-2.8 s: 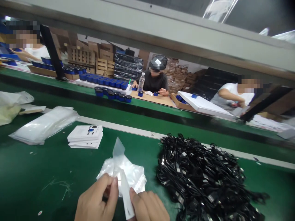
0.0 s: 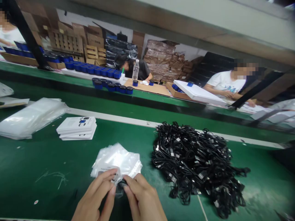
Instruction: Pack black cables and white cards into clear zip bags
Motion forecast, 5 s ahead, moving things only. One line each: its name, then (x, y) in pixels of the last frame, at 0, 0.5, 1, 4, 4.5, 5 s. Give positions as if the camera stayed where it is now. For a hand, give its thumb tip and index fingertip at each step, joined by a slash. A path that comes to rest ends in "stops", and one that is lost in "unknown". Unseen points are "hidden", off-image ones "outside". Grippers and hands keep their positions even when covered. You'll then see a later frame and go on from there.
clear zip bag: (115, 183) (114, 177) (113, 182) hidden hidden hidden
coiled black cable: (121, 186) (122, 183) (109, 176) hidden hidden hidden
left hand: (114, 190)/(117, 186) (115, 194)/(117, 199) (116, 199)/(121, 205) unknown
right hand: (125, 190)/(116, 180) (124, 201)/(116, 185) (119, 189)/(123, 187) (121, 183)/(120, 172) (120, 193)/(119, 177) (121, 188)/(120, 176)

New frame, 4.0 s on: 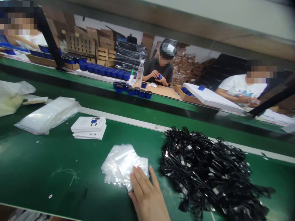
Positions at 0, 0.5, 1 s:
right hand: (129, 187)/(129, 175) (128, 197)/(127, 181) (129, 192)/(128, 180)

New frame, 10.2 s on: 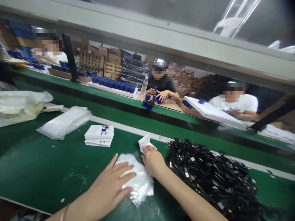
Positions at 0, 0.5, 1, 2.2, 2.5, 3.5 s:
left hand: (129, 185)/(136, 173) (99, 135)/(103, 130) (98, 134)/(101, 130) (99, 134)/(100, 131) (99, 135)/(101, 132) (99, 139)/(102, 135)
right hand: (144, 154)/(144, 152) (153, 177)/(145, 172) (147, 186)/(139, 179) (145, 188)/(138, 185) (145, 189)/(138, 184) (143, 189)/(138, 183)

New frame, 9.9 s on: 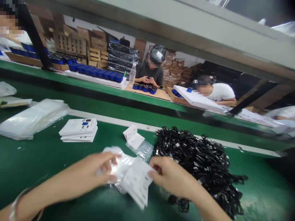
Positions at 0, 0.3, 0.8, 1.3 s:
bunch of white folded cards: (138, 180) (143, 138) (134, 141) (133, 142)
left hand: (117, 176)/(122, 159) (130, 130)/(130, 125) (129, 137)/(129, 133) (127, 139)/(127, 135)
right hand: (151, 174)/(153, 178) (146, 139)/(145, 137) (147, 152)/(146, 148) (154, 146)/(151, 150)

